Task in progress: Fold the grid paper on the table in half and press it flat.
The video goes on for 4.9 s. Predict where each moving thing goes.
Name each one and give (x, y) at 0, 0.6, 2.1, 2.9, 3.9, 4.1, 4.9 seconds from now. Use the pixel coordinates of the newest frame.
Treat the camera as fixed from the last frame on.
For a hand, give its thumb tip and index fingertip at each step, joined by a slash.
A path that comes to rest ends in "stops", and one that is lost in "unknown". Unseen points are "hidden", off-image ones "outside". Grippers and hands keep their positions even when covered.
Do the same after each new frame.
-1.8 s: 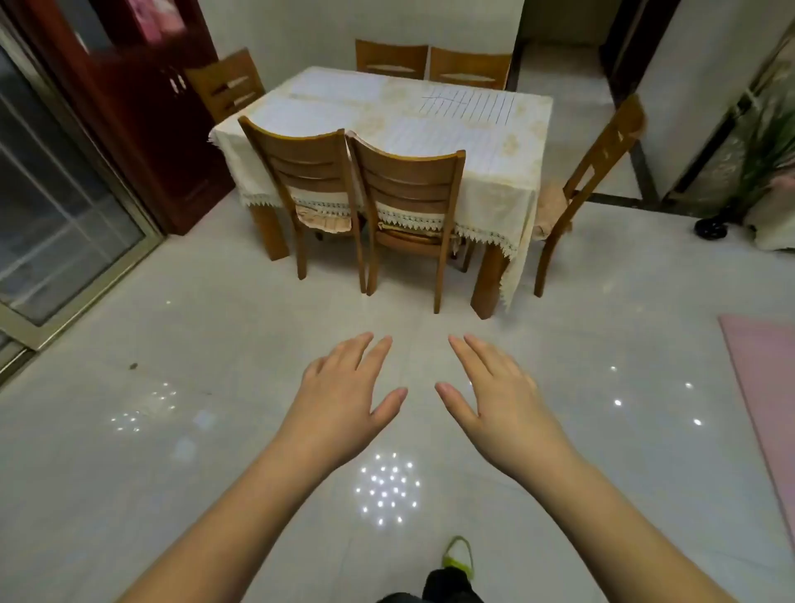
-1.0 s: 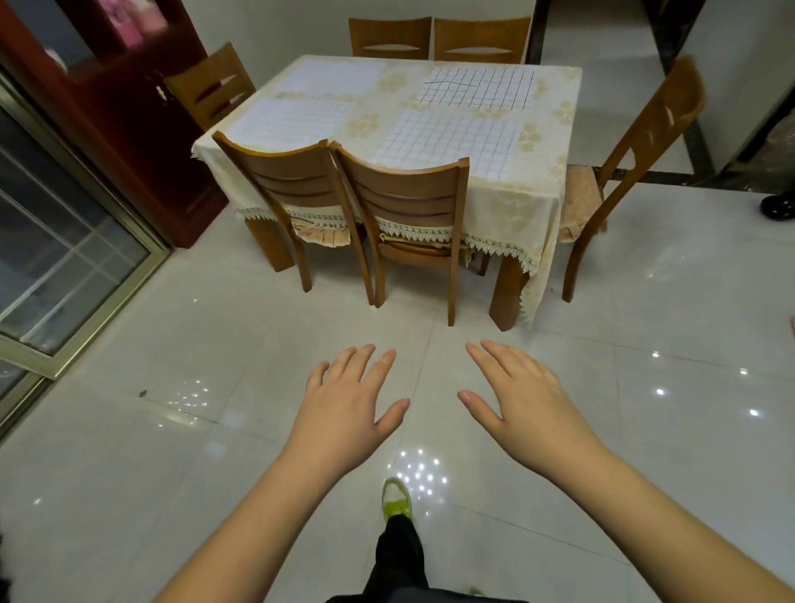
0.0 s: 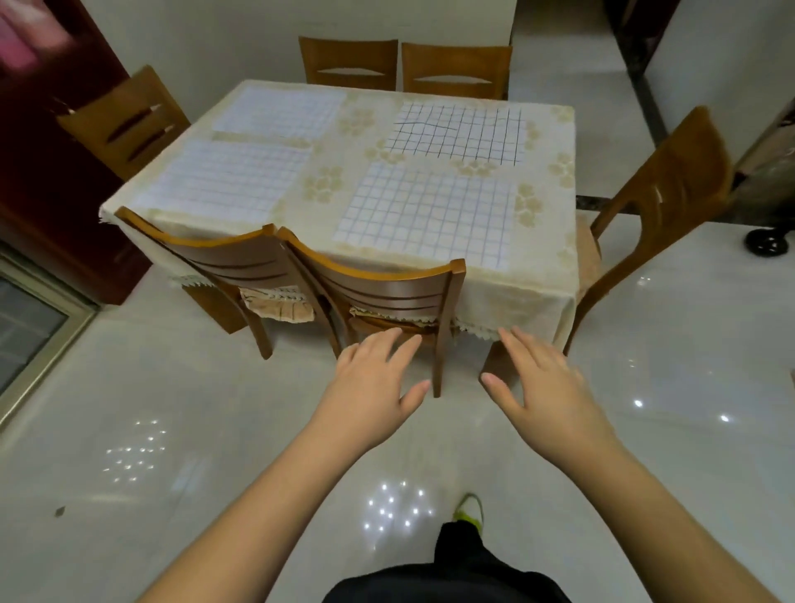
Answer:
white grid-patterned sheet: (429, 214) (429, 214) (429, 214) (429, 216) (435, 194) (433, 197) (416, 190)
left hand: (426, 374)/(417, 325) (442, 260)/(433, 233) (401, 253)/(406, 232) (390, 257)/(400, 242) (353, 214)/(364, 206) (347, 213)/(353, 210) (348, 161)/(348, 163)
right hand: (485, 370)/(501, 322) (481, 253)/(489, 225) (441, 258)/(450, 232) (461, 282)/(456, 268) (489, 209)/(485, 205) (493, 214)/(487, 214) (494, 187)/(492, 183)

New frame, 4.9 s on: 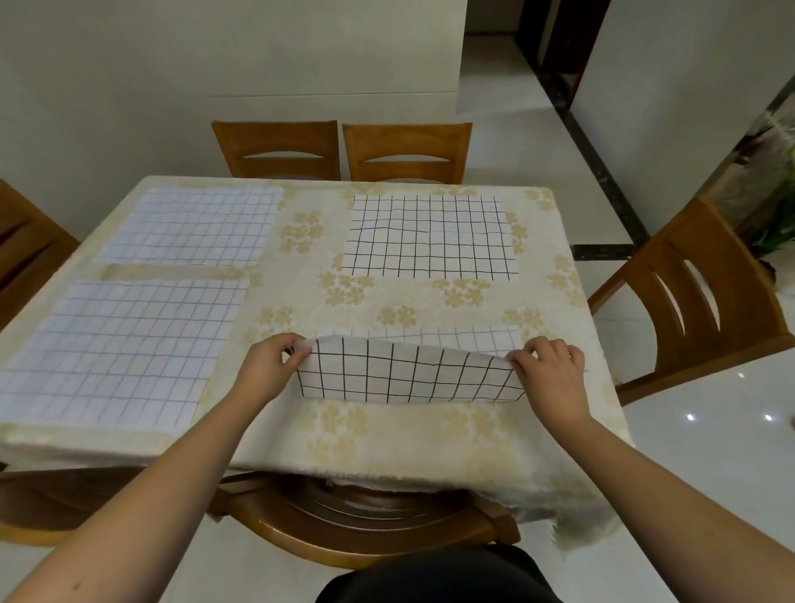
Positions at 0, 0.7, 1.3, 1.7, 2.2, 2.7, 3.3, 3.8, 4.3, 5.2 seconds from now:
white grid-patterned sheet: (410, 372) (419, 362) (422, 360) stops
left hand: (307, 349)/(306, 348) (314, 351)/(312, 340) (335, 341)/(325, 324) (411, 399)/(407, 371) (410, 392)/(411, 367) (399, 391)/(397, 366) (396, 392)/(392, 367) (395, 391)/(389, 362) (365, 386)/(346, 360) (427, 396)/(433, 377)
right hand: (521, 366)/(518, 361) (495, 335)/(481, 322) (471, 352)/(467, 329) (432, 377)/(432, 357) (439, 388)/(446, 366) (447, 378)/(456, 357) (428, 394)/(432, 370) (454, 393)/(458, 364) (490, 393)/(501, 367) (464, 415)/(463, 403)

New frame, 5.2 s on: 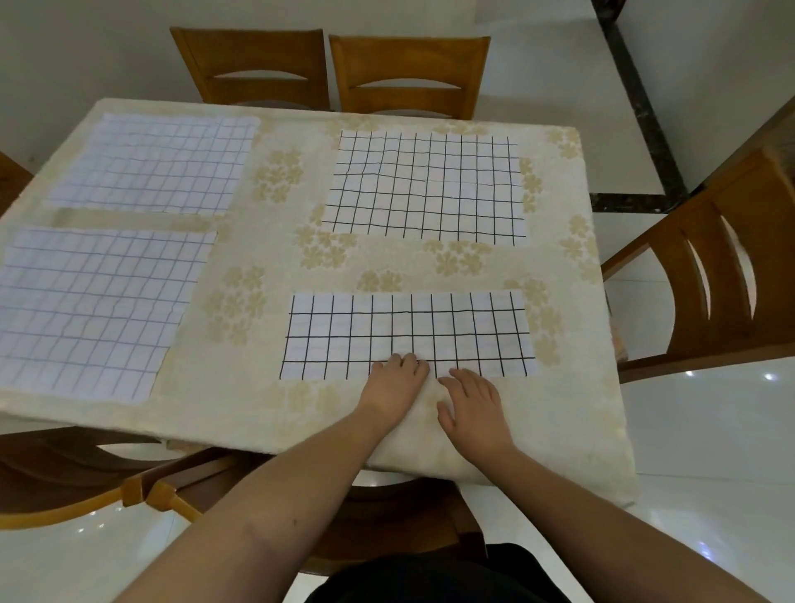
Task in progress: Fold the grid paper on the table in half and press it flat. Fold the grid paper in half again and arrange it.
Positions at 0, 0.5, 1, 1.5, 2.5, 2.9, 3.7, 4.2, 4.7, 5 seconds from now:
white grid-patterned sheet: (409, 334) (399, 348) (381, 360) (369, 364) (357, 365) (353, 365) (348, 380) (355, 414) (375, 303) (379, 327)
left hand: (406, 380)/(415, 357) (378, 427)/(385, 398) (376, 392)/(358, 383) (336, 396)/(345, 383) (299, 349)/(297, 331) (297, 338)/(297, 323) (291, 345)/(287, 346) (298, 343)/(298, 347) (307, 272)/(314, 271) (320, 343)/(326, 335)
right hand: (443, 406)/(445, 389) (442, 381)/(438, 364) (409, 336)/(406, 311) (390, 313)/(385, 311) (402, 321)/(391, 303) (408, 321)/(408, 301) (409, 338)/(408, 345) (424, 344)/(416, 351) (452, 278)/(441, 281) (438, 341)/(430, 342)

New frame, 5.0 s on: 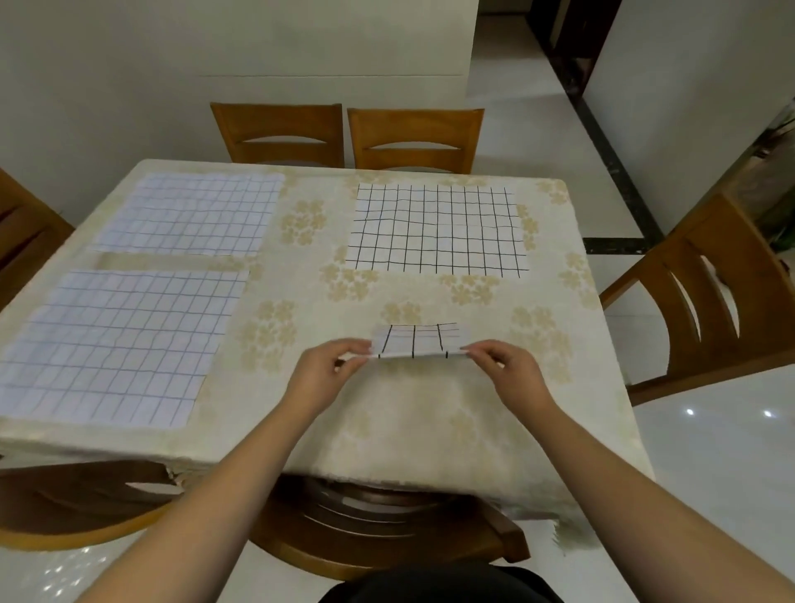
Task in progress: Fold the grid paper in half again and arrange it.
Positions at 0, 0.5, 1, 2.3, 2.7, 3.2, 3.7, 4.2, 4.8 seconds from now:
white grid-patterned sheet: (416, 342) (416, 405) (419, 412) (412, 406) (413, 405) (420, 401) (421, 422) stops
left hand: (364, 357)/(369, 351) (365, 459)/(372, 451) (366, 407)/(365, 393) (368, 392)/(369, 393) (374, 391)/(373, 392) (372, 397)/(381, 398) (363, 388)/(382, 392) (385, 399)/(383, 375) (390, 406)/(383, 378)
right hand: (469, 353)/(462, 354) (458, 458)/(456, 455) (478, 421)/(477, 407) (449, 405)/(452, 401) (448, 408)/(444, 402) (458, 403)/(450, 394) (468, 401)/(453, 400) (454, 411)/(455, 405) (453, 402)/(453, 377)

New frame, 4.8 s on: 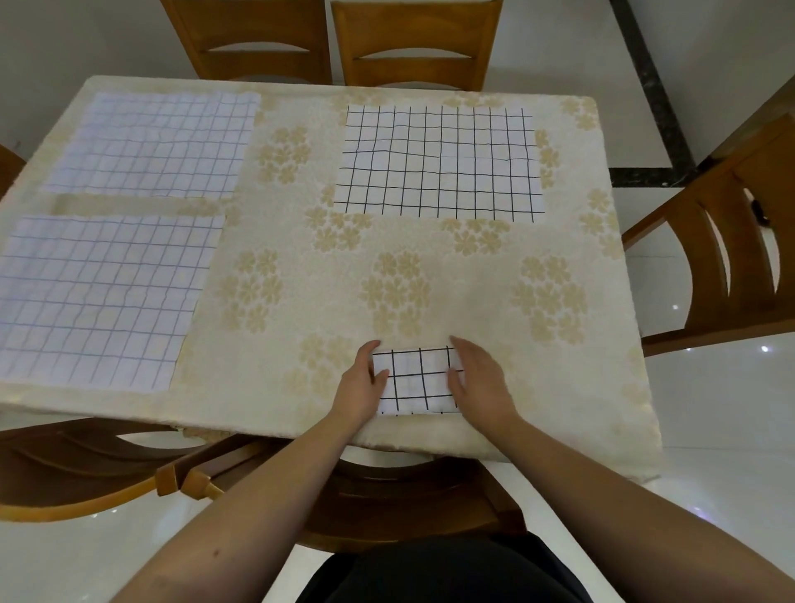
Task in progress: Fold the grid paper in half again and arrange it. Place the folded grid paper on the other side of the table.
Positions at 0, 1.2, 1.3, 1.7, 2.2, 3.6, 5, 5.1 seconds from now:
white grid-patterned sheet: (419, 380) (424, 381) (424, 381) (427, 384) (418, 373) (537, 462) outside outside
left hand: (385, 369)/(377, 339) (379, 367)/(381, 346) (382, 361)/(381, 340) (374, 361)/(382, 349) (376, 345)/(376, 345) (482, 433)/(475, 453) outside outside
right hand: (452, 367)/(454, 339) (464, 359)/(472, 349) (461, 358)/(471, 345) (460, 358)/(474, 354) (459, 356)/(486, 368) (595, 484)/(583, 479) outside outside

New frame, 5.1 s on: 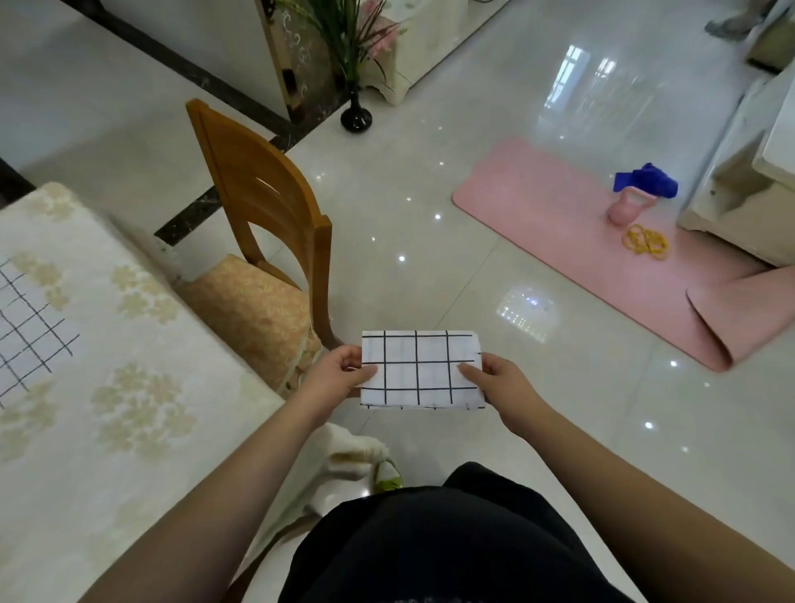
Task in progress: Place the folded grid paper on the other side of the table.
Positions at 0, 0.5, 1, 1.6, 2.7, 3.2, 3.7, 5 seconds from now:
white grid-patterned sheet: (421, 369) (448, 284) (452, 210) (403, 143) (294, 71) (207, 64) (140, 83) (56, 204)
left hand: (376, 368)/(374, 360) (403, 284)/(404, 285) (413, 211)/(412, 212) (366, 143)/(364, 137) (270, 74)/(270, 82) (178, 69)/(179, 74) (123, 94)/(125, 104) (60, 220)/(62, 226)
right hand: (459, 365)/(455, 363) (483, 272)/(478, 269) (486, 195)/(480, 195) (430, 130)/(426, 128) (306, 45)/(306, 50) (212, 35)/(211, 40) (133, 51)/(134, 58) (14, 177)/(21, 184)

